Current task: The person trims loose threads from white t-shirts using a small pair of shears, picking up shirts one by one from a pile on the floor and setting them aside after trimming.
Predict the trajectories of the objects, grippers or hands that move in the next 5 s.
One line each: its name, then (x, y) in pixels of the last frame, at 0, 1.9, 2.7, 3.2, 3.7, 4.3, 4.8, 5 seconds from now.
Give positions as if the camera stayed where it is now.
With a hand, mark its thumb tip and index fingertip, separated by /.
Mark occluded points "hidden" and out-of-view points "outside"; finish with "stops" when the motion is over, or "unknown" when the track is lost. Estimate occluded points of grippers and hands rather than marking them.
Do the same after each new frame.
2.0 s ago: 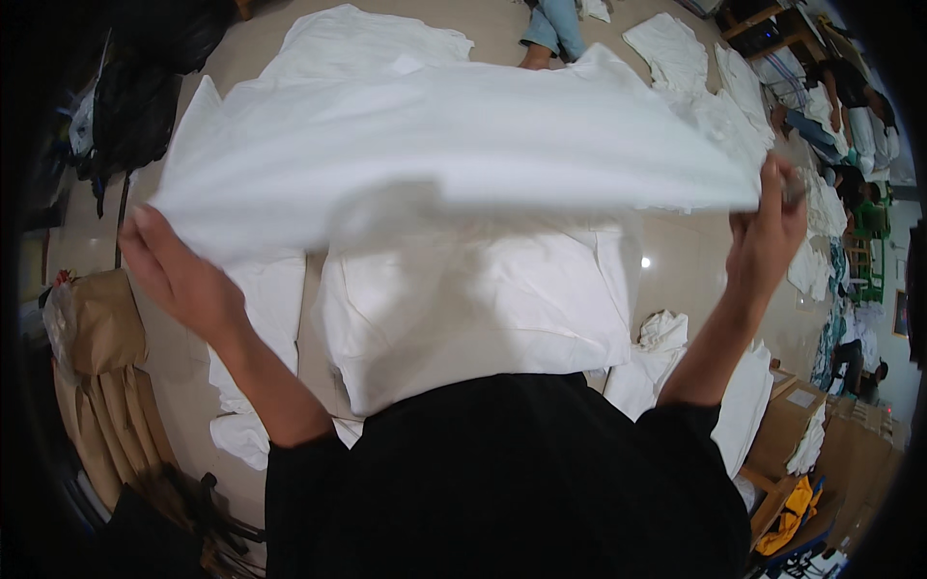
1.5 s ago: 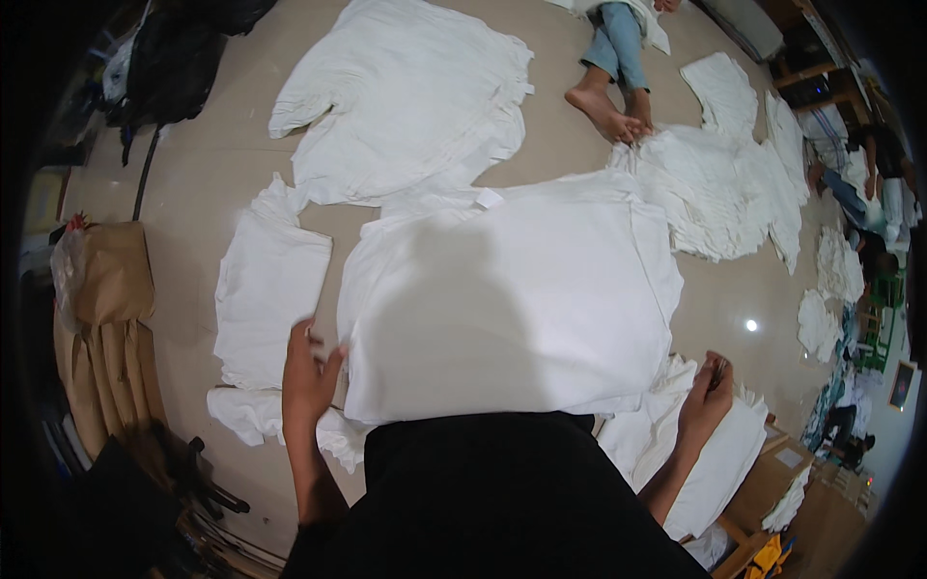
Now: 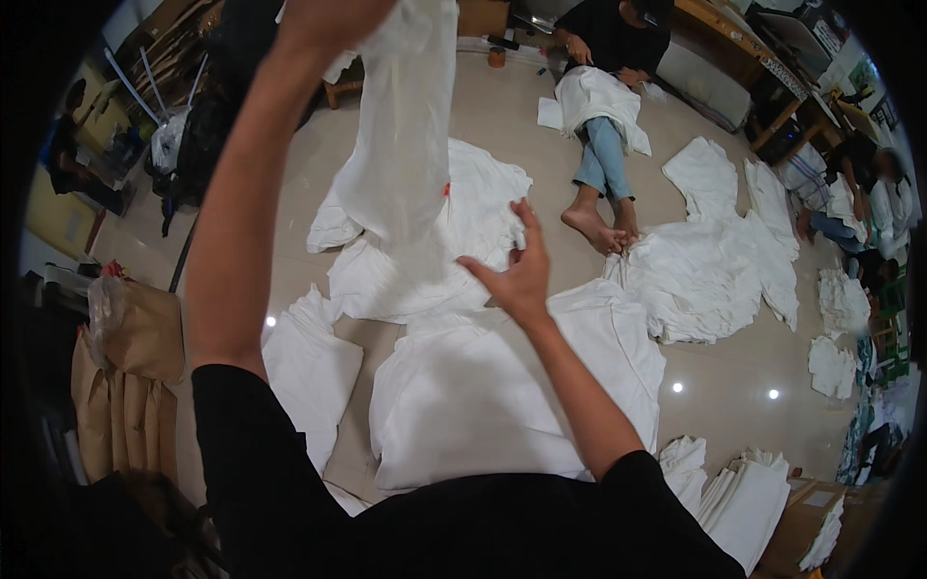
white t-shirt: (403, 130) (416, 288) (539, 439) (513, 438) (478, 440) (493, 445) (502, 436) (504, 431)
small red-handled thread shears: (516, 258) (781, 357) (681, 423) (664, 412) (570, 454) (617, 462) (624, 417) (616, 404)
right hand: (471, 252)/(521, 202) (756, 355)/(759, 346) (664, 413)/(662, 408) (650, 406)/(646, 401) (555, 462)/(549, 443) (596, 454)/(601, 447) (616, 412)/(610, 400) (606, 402)/(604, 389)

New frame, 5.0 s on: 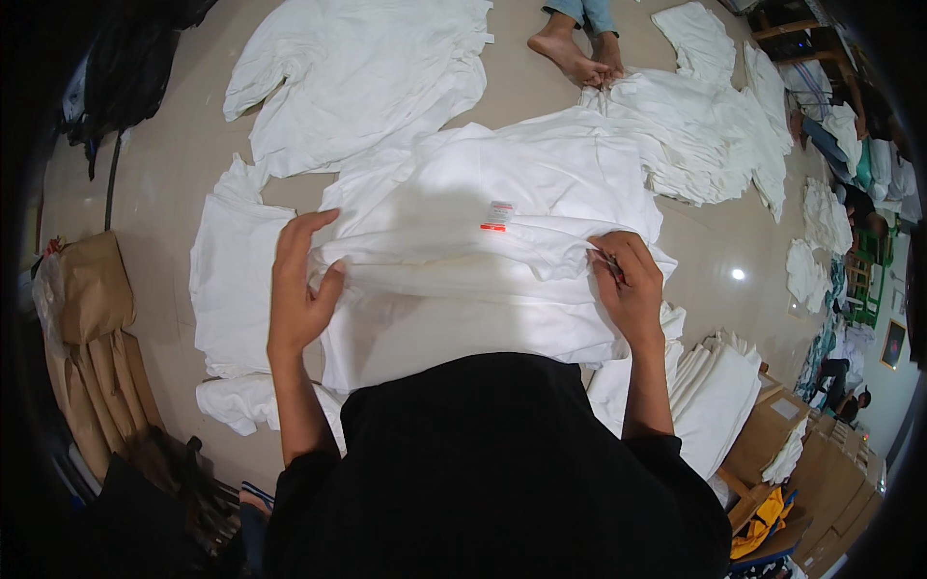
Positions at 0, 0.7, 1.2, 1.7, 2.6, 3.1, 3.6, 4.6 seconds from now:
white t-shirt: (471, 289) (506, 297) (492, 302) (489, 307) (443, 299) (455, 296) (454, 295) (476, 296)
small red-handled thread shears: (613, 266) (611, 274) (539, 308) (541, 290) (487, 263) (504, 225) (495, 242) (519, 216)
left hand: (339, 249)/(339, 217) (521, 244)/(524, 238) (515, 255)/(513, 246) (512, 262)/(511, 255) (406, 238)/(405, 232) (410, 240)/(406, 234) (418, 238)/(414, 230) (440, 223)/(442, 219)
right hand: (600, 261)/(598, 245) (596, 262)/(602, 247) (555, 281)/(520, 302) (552, 270)/(528, 288) (492, 275)/(486, 254) (503, 230)/(505, 217) (480, 238)/(486, 227) (476, 226)/(493, 222)

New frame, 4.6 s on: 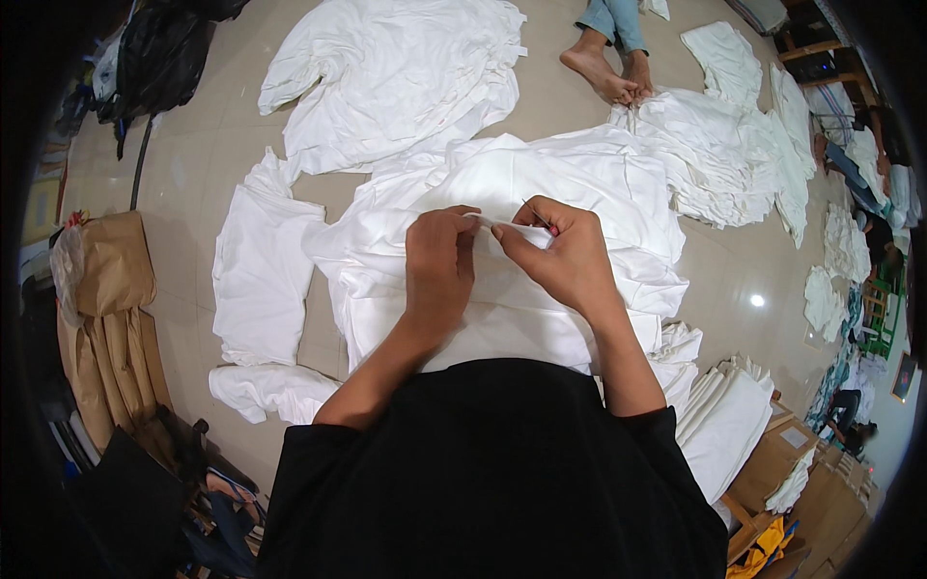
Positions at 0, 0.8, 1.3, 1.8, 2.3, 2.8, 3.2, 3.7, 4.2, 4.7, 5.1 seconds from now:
white t-shirt: (500, 301) (471, 298) (464, 296) (467, 296) (487, 288) (524, 293) (513, 289) (525, 289) (557, 306) (565, 311) (552, 304)
small red-handled thread shears: (546, 226) (519, 246) (520, 265) (540, 249) (606, 249) (612, 241) (629, 251) (650, 251) (643, 255) stops
left hand: (469, 228)/(472, 224) (457, 221)/(452, 227) (431, 206)/(431, 212) (443, 214)/(441, 221) (437, 208)/(436, 215) (518, 207)/(517, 204) (471, 205)/(466, 210) (447, 203)/(449, 199) (571, 245)/(576, 234) (575, 241)/(570, 241) (552, 225)/(553, 223)
right hand: (504, 233)/(521, 231) (480, 242)/(499, 239) (503, 258)/(512, 254) (514, 232)/(525, 209) (580, 254)/(595, 231) (590, 239)/(590, 240) (603, 238)/(605, 251) (628, 236)/(612, 243) (620, 245)/(605, 256) (615, 250)/(605, 271) (614, 250)/(609, 273)

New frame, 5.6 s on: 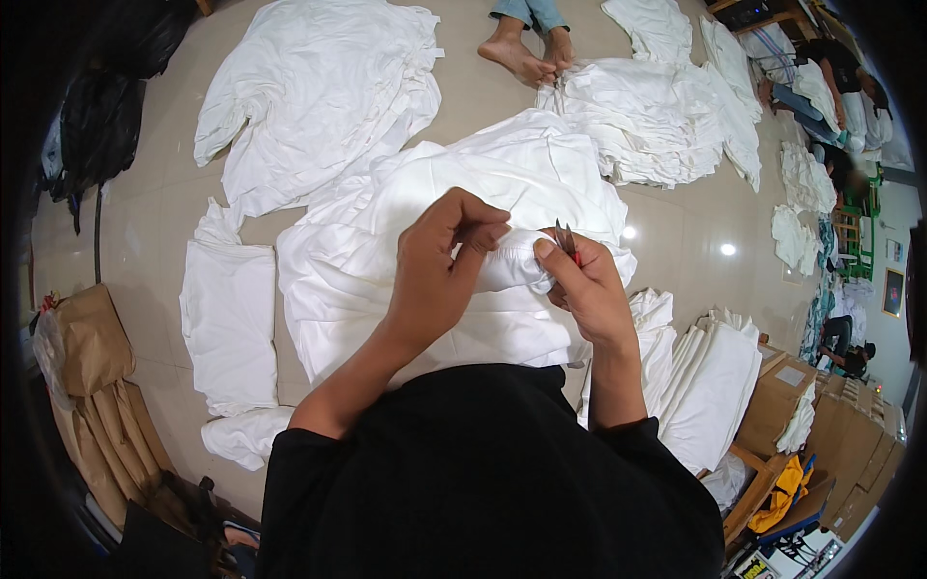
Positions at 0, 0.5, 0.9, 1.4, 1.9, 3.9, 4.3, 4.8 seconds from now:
white t-shirt: (495, 307) (498, 311) (516, 309) (522, 313) (513, 301) (431, 304) (438, 302) (446, 306)
small red-handled thread shears: (568, 245) (581, 262) (574, 257) (568, 251) (577, 297) (628, 264) (631, 256) (637, 256)
left hand: (496, 230)/(495, 224) (494, 226)/(494, 224) (494, 226)/(501, 224) (503, 223)/(508, 215) (495, 217)/(497, 219) (277, 354)/(279, 354) (311, 372)/(309, 363) (272, 340)/(277, 338)
right hand: (538, 244)/(532, 256) (536, 269)/(545, 246) (552, 256)/(544, 251) (546, 234)/(546, 267) (600, 264)/(552, 278) (644, 243)/(608, 258) (648, 230)/(609, 243) (606, 231)/(615, 255)

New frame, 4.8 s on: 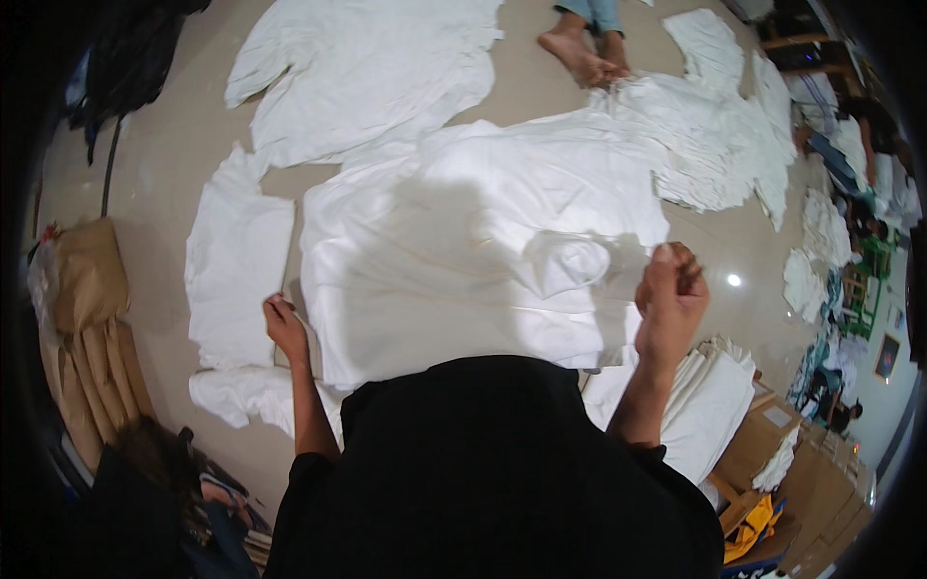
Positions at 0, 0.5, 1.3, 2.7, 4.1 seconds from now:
white t-shirt: (463, 289) (501, 290) (502, 275) (470, 289) (447, 298)
small red-handled thread shears: (681, 278) (633, 283) (643, 230) (526, 218) (495, 263)
left hand: (278, 297)/(283, 296) (480, 240)/(465, 209) (438, 205)/(439, 214) (462, 225)/(464, 221) (449, 219)/(456, 217)
right hand: (657, 248)/(660, 273) (589, 272)/(603, 274) (621, 224)/(616, 230) (506, 214)/(496, 203) (501, 236)/(480, 258)

